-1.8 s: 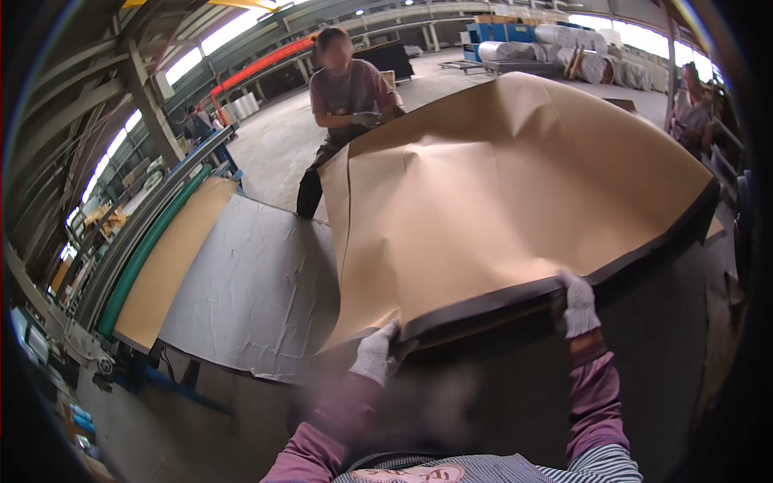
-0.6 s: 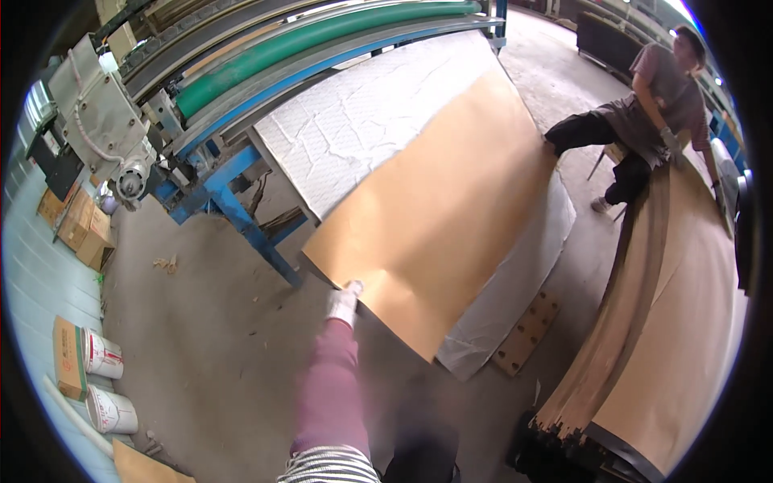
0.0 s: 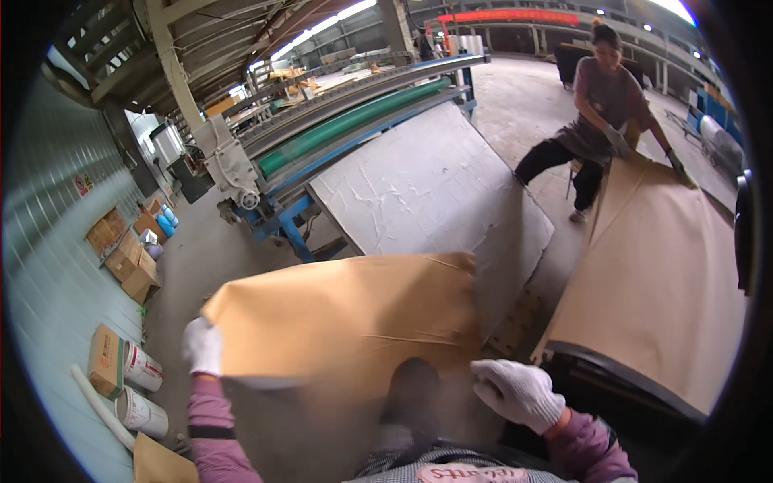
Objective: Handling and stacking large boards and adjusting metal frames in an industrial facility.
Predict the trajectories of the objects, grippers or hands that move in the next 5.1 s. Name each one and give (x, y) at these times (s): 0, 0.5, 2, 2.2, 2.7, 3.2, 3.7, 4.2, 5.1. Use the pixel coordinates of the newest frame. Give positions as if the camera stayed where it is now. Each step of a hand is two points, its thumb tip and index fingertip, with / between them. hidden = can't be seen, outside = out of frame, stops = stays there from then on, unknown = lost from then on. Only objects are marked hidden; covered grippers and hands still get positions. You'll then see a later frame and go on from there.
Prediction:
tan and gray foam offcut: (344, 316) (280, 371) hidden hidden hidden (293, 460) (202, 471) outside hidden
left hand: (209, 324)/(210, 328) (198, 331)/(191, 325) (219, 428)/(224, 431) (216, 431)/(221, 434) (228, 449)/(233, 451) outside outside unknown
right hand: (481, 388)/(480, 368) (495, 394)/(501, 392) (491, 78)/(487, 79) (482, 200)/(477, 207) (468, 243)/(462, 247) (448, 282)/(446, 288) (322, 332)/(327, 332) (222, 400)/(233, 405) (163, 431)/(173, 432)

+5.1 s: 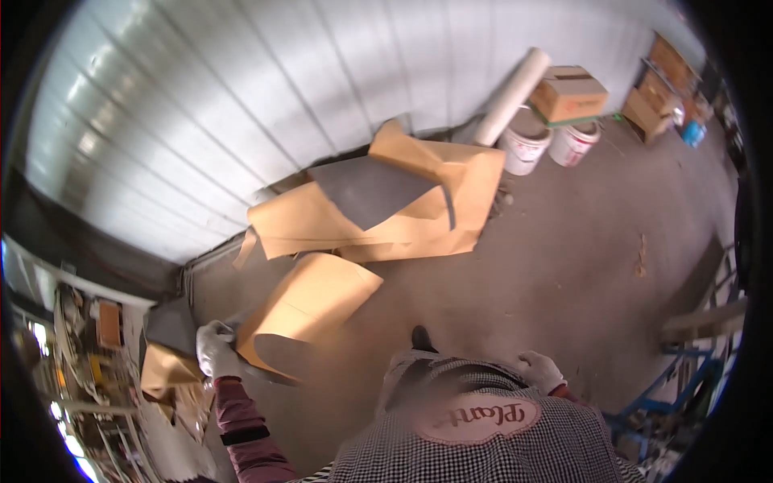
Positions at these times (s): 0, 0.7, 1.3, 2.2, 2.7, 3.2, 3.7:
tan and gray foam offcut: (302, 308) (190, 141) (299, 55) (295, 152) (328, 133) stops
left hand: (220, 332)/(220, 331) (179, 117)/(180, 105) (254, 54)/(251, 50) (375, 451)/(379, 454) (303, 391)/(303, 395) (303, 446)/(308, 445) (294, 476)/(301, 473)
right hand: (521, 363)/(520, 357) (419, 259)/(422, 259) (334, 80)/(337, 82) (313, 143)/(311, 139) (309, 247)/(309, 245) (221, 319)/(223, 318) (223, 397)/(224, 391)

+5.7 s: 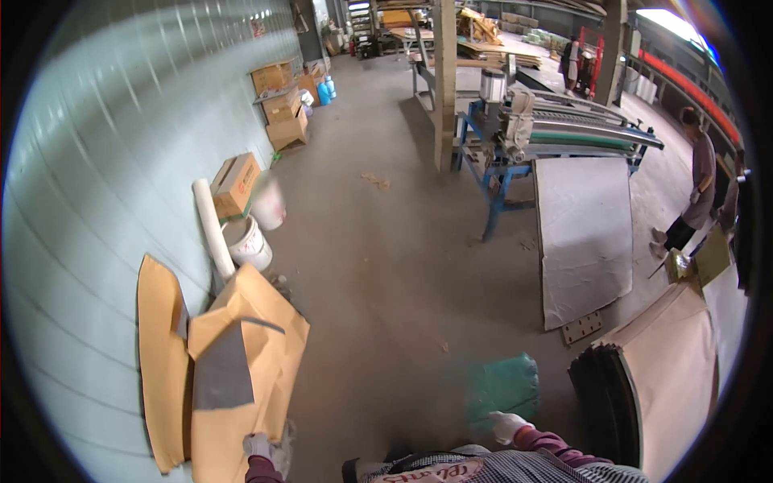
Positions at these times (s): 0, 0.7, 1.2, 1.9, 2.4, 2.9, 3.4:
long gray foam plank: (422, 54) (422, 54) (422, 54) (422, 54) (422, 54) (422, 54) (441, 37)
left hand: (259, 432)/(258, 431) (340, 228)/(341, 230) (330, 137)/(330, 138) (316, 125)/(313, 128) (341, 102)/(340, 106) (375, 78)/(375, 79) (410, 52)/(412, 54)
right hand: (495, 434)/(488, 429) (401, 219)/(403, 223) (413, 226)/(418, 236) (390, 89)/(391, 93) (414, 47)/(414, 50) (421, 31)/(427, 31) (430, 26)/(434, 28)

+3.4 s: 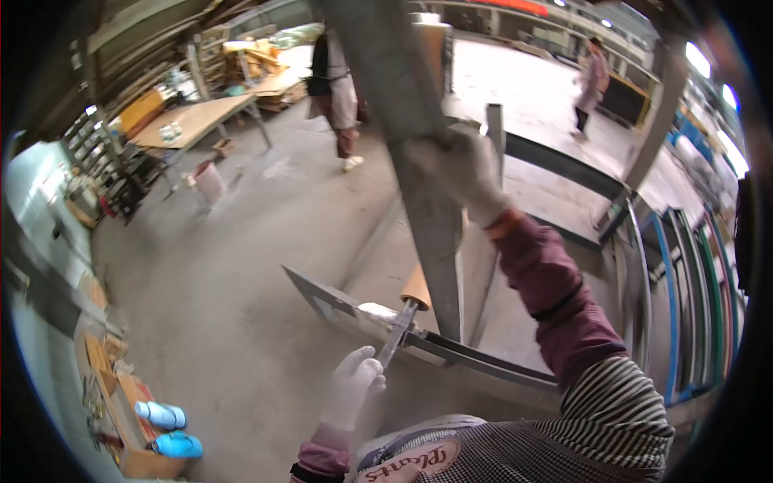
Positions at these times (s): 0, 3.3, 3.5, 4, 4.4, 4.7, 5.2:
metal shaft with cardboard core: (420, 280) (420, 280) (420, 280) (420, 280) (420, 280) (457, 215) (447, 201)
left hand: (374, 363)/(373, 352) outside outside (306, 421)/(301, 407) (239, 425)/(236, 429) (272, 331)/(273, 329) (303, 315)/(304, 311)

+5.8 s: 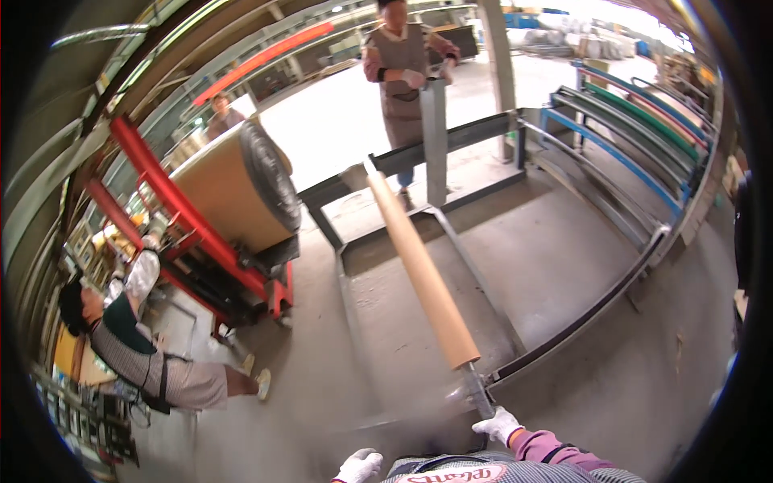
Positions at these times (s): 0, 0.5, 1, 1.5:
left hand: (376, 453)/(378, 454) (366, 434)/(367, 431) (359, 442)/(360, 448) (431, 413)/(437, 415)

